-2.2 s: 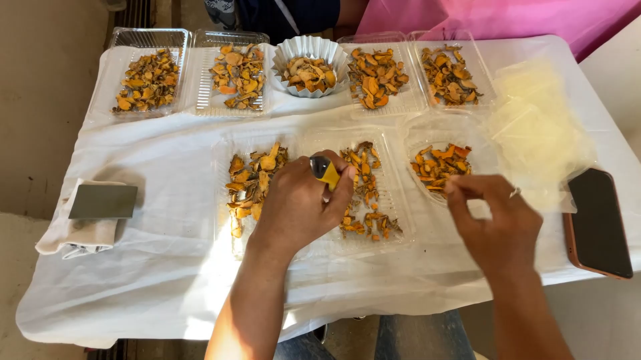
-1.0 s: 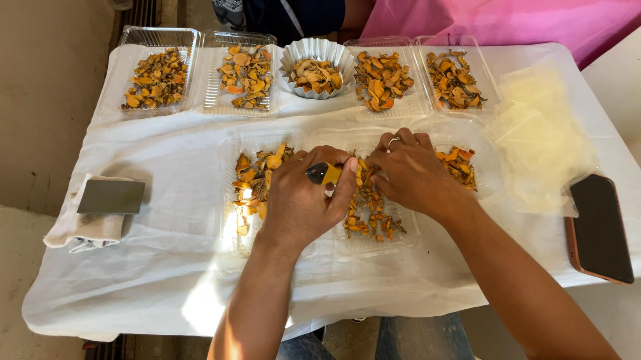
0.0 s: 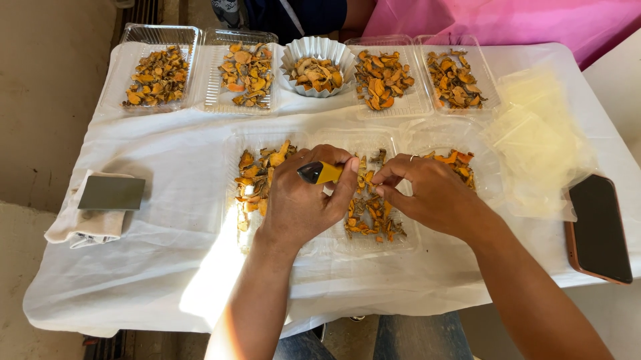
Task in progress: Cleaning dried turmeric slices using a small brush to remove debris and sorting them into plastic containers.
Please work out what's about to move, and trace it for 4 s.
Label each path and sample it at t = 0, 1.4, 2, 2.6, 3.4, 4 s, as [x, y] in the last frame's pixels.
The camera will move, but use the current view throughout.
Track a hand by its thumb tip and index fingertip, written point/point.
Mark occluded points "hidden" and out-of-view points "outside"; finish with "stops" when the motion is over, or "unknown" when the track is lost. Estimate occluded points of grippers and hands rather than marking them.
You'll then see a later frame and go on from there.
yellow and black brush: [330, 173] [326, 185] [337, 185] [337, 177] [329, 175] [328, 175]
dried turmeric slice: [372, 186] [387, 178] [398, 179] hidden hidden hidden
dried turmeric slice: hidden hidden hidden hidden [375, 198] [379, 182]
left hand: [352, 158]/[351, 167] [356, 166]/[361, 167] [367, 174]/[368, 180] [361, 167]/[356, 168] [361, 165]/[364, 176] [358, 161]/[359, 170]
right hand: [381, 189]/[377, 191] [395, 187]/[394, 178] [405, 177]/[427, 175] [431, 169]/[444, 160] [383, 197]/[384, 197] [386, 189]/[387, 179]

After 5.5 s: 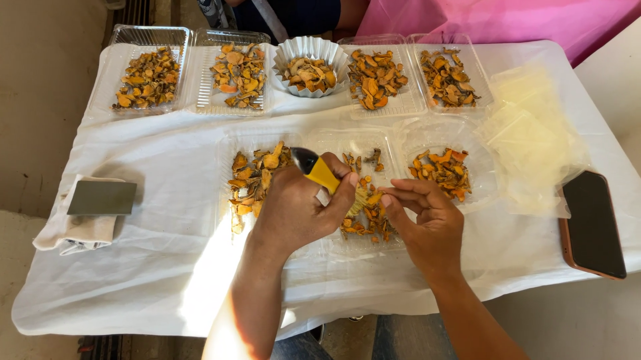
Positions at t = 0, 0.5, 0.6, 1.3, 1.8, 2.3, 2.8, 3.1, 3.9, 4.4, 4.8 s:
yellow and black brush: [325, 177] [325, 189] [339, 185] [338, 180] [326, 183] [332, 178] [336, 178] [338, 180] [337, 200] [338, 184] [345, 198]
dried turmeric slice: [376, 196] [373, 197] [371, 197] [373, 205] [379, 201] [436, 187] hidden hidden hidden hidden hidden
left hand: [350, 174]/[352, 184] [360, 182]/[361, 194] [365, 190]/[360, 203] [359, 179]/[352, 197] [352, 174]/[358, 181] [352, 169]/[345, 168] [352, 166]/[350, 175] [353, 169]/[350, 176] [367, 192]/[373, 199] [357, 171]/[361, 175] [375, 197]/[379, 201]
right hand: [383, 199]/[394, 183] [383, 202]/[387, 186] [383, 202]/[388, 189] [382, 211]/[378, 200] [390, 207]/[387, 204] [447, 191]/[451, 182] [395, 202]/[387, 195] [389, 207]/[389, 204] [393, 196]/[389, 188] [398, 195]/[402, 187] [394, 186]/[410, 185]

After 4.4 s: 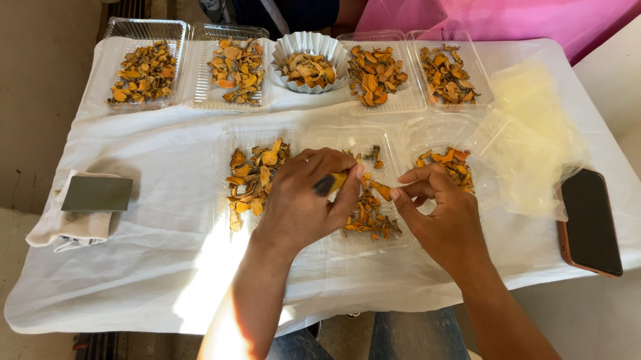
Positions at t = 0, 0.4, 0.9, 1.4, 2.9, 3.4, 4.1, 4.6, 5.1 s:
yellow and black brush: [338, 181] [344, 195] [351, 194] [328, 186] [337, 184] [334, 195] [330, 198] [315, 195] [330, 196]
dried turmeric slice: [381, 189] [379, 181] [393, 173] [395, 193] hidden hidden hidden hidden hidden
dried turmeric slice: hidden hidden hidden hidden hidden [380, 198] [378, 197] [386, 187] [379, 187]
left hand: [357, 168]/[361, 172] [375, 194]/[379, 198] [373, 191]/[373, 197] [369, 177]/[375, 177] [356, 165]/[354, 170] [364, 181]/[368, 189] [362, 185]/[366, 191] [356, 180]/[362, 185] [362, 176]/[362, 184]
right hand: [397, 192]/[401, 185] [393, 183]/[409, 183] [411, 174]/[427, 172] [396, 200]/[405, 191] [363, 211]/[368, 209] [387, 200]/[387, 193] [388, 200]/[385, 198] [398, 190]/[390, 177] [393, 195]/[390, 165]

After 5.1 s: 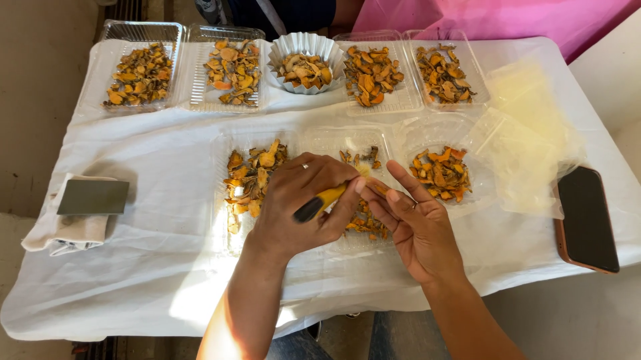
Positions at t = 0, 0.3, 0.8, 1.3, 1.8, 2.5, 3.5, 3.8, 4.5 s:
yellow and black brush: [330, 196] [317, 195] [310, 191] [315, 194] [298, 195] [297, 190] [313, 185] [312, 185] [303, 186]
dried turmeric slice: hidden hidden hidden [357, 205] [364, 195] [363, 202] [439, 166] hidden hidden
left hand: [361, 176]/[362, 184] [351, 172]/[357, 174] [346, 165]/[347, 168] [347, 168]/[348, 174] [340, 170]/[340, 185] [338, 168]/[343, 181] [345, 162]/[338, 175] [343, 164]/[343, 169] [340, 165]/[341, 175]
right hand: [392, 194]/[389, 165] [396, 200]/[399, 165] [398, 195]/[401, 186] [361, 212]/[364, 209] [374, 197]/[373, 201] [367, 208]/[371, 198] [441, 174]/[448, 161] [367, 204]/[363, 202] [363, 206]/[360, 200]

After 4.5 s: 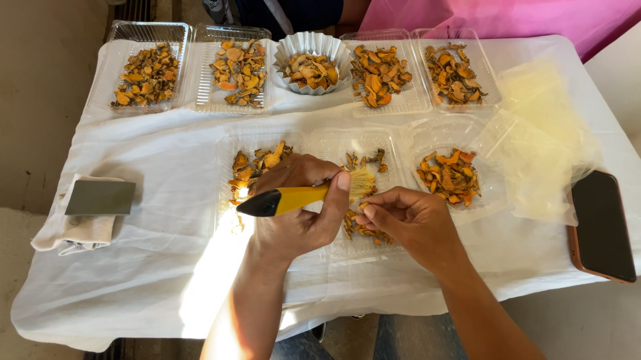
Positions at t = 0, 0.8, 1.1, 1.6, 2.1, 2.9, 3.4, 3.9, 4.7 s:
yellow and black brush: [304, 196] [303, 204] [307, 203] [332, 195] [324, 196] [312, 187] [298, 177] [303, 184] [308, 195]
dried turmeric slice: [362, 206] [382, 202] [385, 195] [388, 190] [388, 192] [383, 206] [460, 172] hidden hidden
left hand: [342, 175]/[344, 185] [349, 184]/[351, 199] [350, 183]/[354, 197] [361, 187]/[359, 204] [360, 184]/[361, 201] [355, 177]/[358, 189] [339, 165]/[337, 169] [341, 162]/[342, 171] [352, 173]/[356, 180]
right hand: [367, 214]/[364, 207] [390, 203]/[384, 200] [392, 200]/[386, 198] [395, 197]/[392, 196] [394, 198]/[390, 193] [384, 216]/[392, 213] [465, 177]/[473, 168] [358, 218]/[360, 216] [372, 214]/[376, 212]

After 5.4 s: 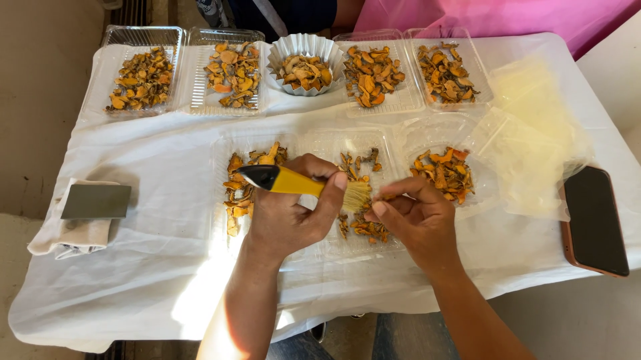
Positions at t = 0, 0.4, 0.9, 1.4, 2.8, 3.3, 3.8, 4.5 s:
yellow and black brush: [301, 185] [327, 203] [323, 220] [347, 205] [327, 204] [332, 203] [328, 208] [289, 189]
dried turmeric slice: [373, 203] [376, 194] [383, 185] [383, 179] hidden hidden hidden hidden
dried turmeric slice: hidden hidden hidden hidden hidden [367, 219] [381, 195] [387, 202]
left hand: [338, 171]/[342, 187] [360, 186]/[360, 193] [362, 194]/[363, 196] [364, 193]/[364, 200] [355, 183]/[346, 193] [355, 184]/[357, 193] [354, 192]/[354, 204] [336, 178]/[341, 189]
right hand: [376, 208]/[384, 196] [382, 197]/[376, 187] [390, 194]/[388, 185] [392, 186]/[392, 183] [371, 228]/[368, 223] [368, 222]/[373, 224] [387, 199]/[387, 200] [389, 209]/[387, 206]

